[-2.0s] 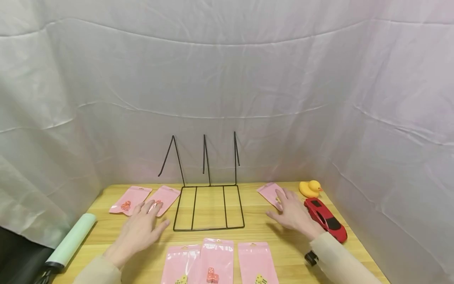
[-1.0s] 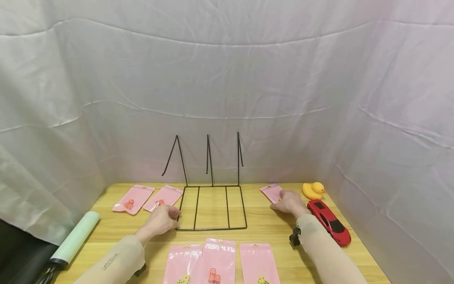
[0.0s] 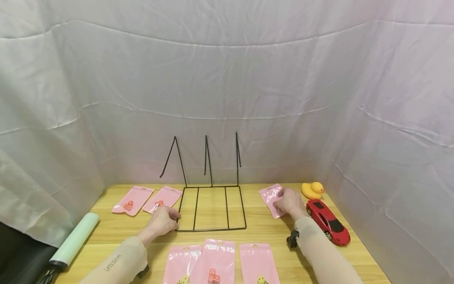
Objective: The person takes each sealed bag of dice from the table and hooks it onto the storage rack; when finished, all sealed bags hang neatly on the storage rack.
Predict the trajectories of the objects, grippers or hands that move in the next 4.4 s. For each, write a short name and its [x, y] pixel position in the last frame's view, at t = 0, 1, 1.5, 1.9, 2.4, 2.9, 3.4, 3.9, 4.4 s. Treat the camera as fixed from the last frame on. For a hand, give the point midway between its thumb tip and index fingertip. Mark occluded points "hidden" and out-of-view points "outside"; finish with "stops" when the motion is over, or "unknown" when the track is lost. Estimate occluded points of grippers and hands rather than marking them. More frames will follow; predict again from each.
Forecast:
pink bag of yellow dice: [274, 200] [261, 192] [261, 196] [252, 196] [245, 189] [244, 188] [243, 185] [244, 182] [243, 178]
right hand: [278, 200] [270, 191] [271, 199] [266, 203] [258, 195] [256, 194] [255, 191] [256, 187] [254, 182]

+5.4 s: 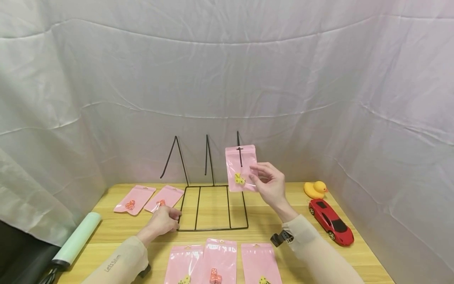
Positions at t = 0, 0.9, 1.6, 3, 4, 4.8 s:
pink bag of yellow dice: [242, 169] [241, 159] [239, 156] stops
pink bag of yellow dice: [261, 267] [261, 267] [261, 267] [261, 268] [263, 267] [261, 252]
right hand: [252, 171] [249, 161] [249, 160] [265, 255] [267, 252] [265, 240]

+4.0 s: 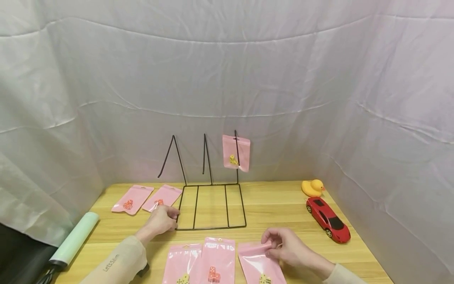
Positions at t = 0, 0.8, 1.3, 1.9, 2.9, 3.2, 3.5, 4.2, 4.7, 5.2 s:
pink bag of yellow dice: [261, 265] [259, 250] [257, 238] [251, 215] [244, 187] [243, 186] [243, 185] [242, 183] [241, 181] [241, 178]
right hand: [265, 250] [263, 238] [264, 226] [262, 205] [255, 178] [253, 177] [253, 176] [252, 174] [251, 172] [251, 170]

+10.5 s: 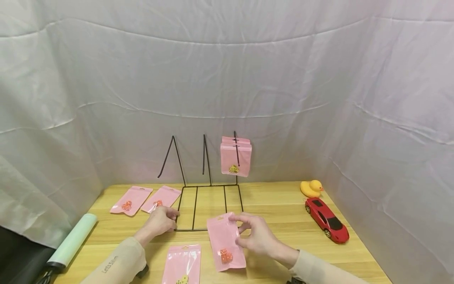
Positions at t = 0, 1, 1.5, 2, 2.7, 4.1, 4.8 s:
pink bag of red dice: [226, 241] [224, 221] [219, 212] [210, 205] [206, 196] [205, 185] [205, 178]
right hand: [234, 230] [234, 212] [232, 203] [225, 196] [220, 188] [218, 178] [218, 170]

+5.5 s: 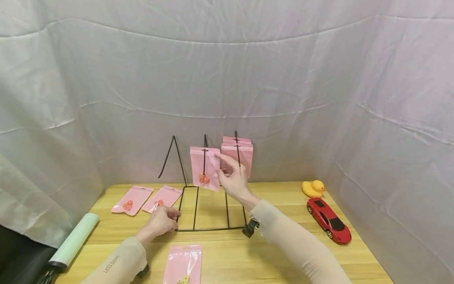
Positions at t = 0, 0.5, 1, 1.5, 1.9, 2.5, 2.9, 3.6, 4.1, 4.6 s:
pink bag of yellow dice: [182, 268] [182, 268] [182, 268] [182, 268] [182, 268] [182, 269] [183, 272] [193, 269] [198, 263] [199, 255]
right hand: [218, 163] [216, 157] [214, 160] [215, 189] [203, 243] [195, 253] [196, 260] [205, 255] [209, 249] [210, 244]

